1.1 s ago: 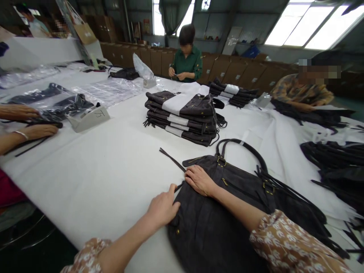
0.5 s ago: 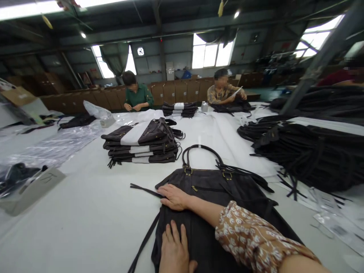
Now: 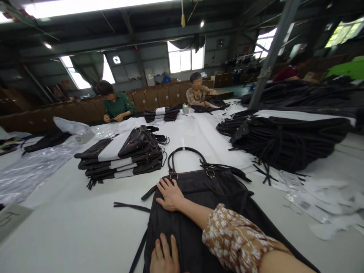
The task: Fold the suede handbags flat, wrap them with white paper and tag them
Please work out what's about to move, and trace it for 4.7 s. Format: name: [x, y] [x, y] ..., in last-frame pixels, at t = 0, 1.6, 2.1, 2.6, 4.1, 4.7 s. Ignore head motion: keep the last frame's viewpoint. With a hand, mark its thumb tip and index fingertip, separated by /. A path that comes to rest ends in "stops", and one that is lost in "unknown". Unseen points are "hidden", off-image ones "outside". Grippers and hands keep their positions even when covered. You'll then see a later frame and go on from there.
dark grey suede handbag: [199, 216] [208, 207] [209, 214] [216, 226] [218, 250] [212, 260]
right hand: [156, 200]/[157, 185] [244, 164]/[245, 165] [239, 192]/[231, 190] [271, 257]/[252, 227] outside/[288, 250] outside

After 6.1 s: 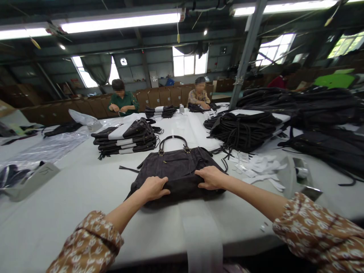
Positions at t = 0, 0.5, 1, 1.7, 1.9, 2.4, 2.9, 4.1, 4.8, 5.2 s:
left hand: [169, 190]/[165, 184] [161, 197]/[162, 188] [154, 196]/[159, 186] [142, 192]/[140, 184] [140, 191]/[138, 186] [152, 190]/[150, 187] [163, 193]/[158, 185] [143, 192]/[154, 184] [142, 193]/[154, 187] [142, 195]/[153, 187]
right hand: [199, 185]/[197, 175] [204, 185]/[201, 183] [213, 187]/[201, 182] [210, 184]/[200, 180] [210, 183]/[201, 180] [209, 184]/[200, 180] [206, 186]/[200, 181] [173, 185]/[174, 185] [198, 185]/[189, 183] [212, 187]/[203, 184]

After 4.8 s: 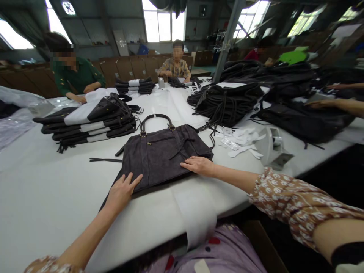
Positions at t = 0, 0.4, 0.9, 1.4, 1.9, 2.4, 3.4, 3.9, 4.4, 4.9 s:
dark grey suede handbag: [161, 157] [161, 156] [164, 154] [166, 159] [167, 160] [166, 158] [172, 148] [198, 139] [192, 138] [187, 141]
left hand: [128, 185]/[141, 175] [128, 186]/[141, 175] [137, 192]/[140, 175] [127, 195]/[146, 179] [135, 209]/[147, 188] [145, 195]/[142, 188] [201, 179]/[208, 159] unknown
right hand: [190, 166]/[181, 165] [204, 165]/[195, 163] [201, 169]/[194, 159] [209, 162]/[199, 159] [207, 165]/[197, 163] [204, 169]/[195, 166] [228, 171]/[220, 159] [224, 161]/[224, 146] [217, 145]/[208, 145] [222, 134]/[211, 135]

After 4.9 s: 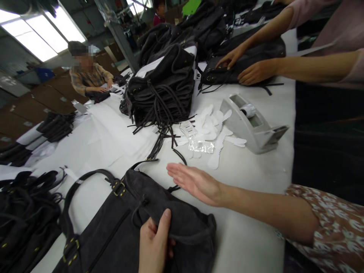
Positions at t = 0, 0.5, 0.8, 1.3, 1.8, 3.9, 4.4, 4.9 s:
left hand: [171, 208]/[169, 230] [146, 211]/[150, 231] [150, 211]/[147, 200] [157, 218]/[145, 196] [168, 211]/[162, 190] [160, 228]/[156, 204] [165, 230]/[154, 200] [176, 222]/[171, 194]
right hand: [176, 164]/[165, 166] [150, 180]/[145, 182] [153, 174]/[146, 181] [207, 198]/[186, 211] [216, 263]/[202, 241] unknown

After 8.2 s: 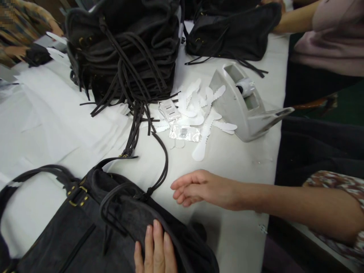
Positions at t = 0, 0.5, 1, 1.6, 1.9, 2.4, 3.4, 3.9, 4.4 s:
dark grey suede handbag: hidden [93, 246] [90, 244] [91, 242] [91, 243] [83, 248] [92, 245] [86, 272] outside
right hand: [184, 202]/[170, 201] [138, 218]/[124, 220] [143, 201]/[134, 204] [142, 224]/[139, 220] [131, 218]/[129, 222] [113, 207]/[114, 204] [172, 242]/[163, 254] [194, 264]/[168, 268] [201, 251]/[176, 267]

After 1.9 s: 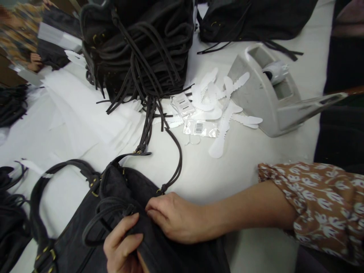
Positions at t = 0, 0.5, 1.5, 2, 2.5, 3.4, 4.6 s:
dark grey suede handbag: [114, 235] [107, 238] [115, 238] [112, 264] [106, 263] outside outside
left hand: [142, 232]/[144, 239] [148, 226]/[150, 226] [156, 217]/[160, 205] [155, 250]/[154, 245] [176, 261]/[171, 220] [185, 238]/[180, 206] outside/[184, 240]
right hand: [149, 214]/[147, 217] [131, 201]/[131, 199] [194, 244]/[183, 252] [217, 267]/[189, 268] [224, 254]/[197, 268] [204, 256]/[191, 252] [204, 258]/[212, 240]

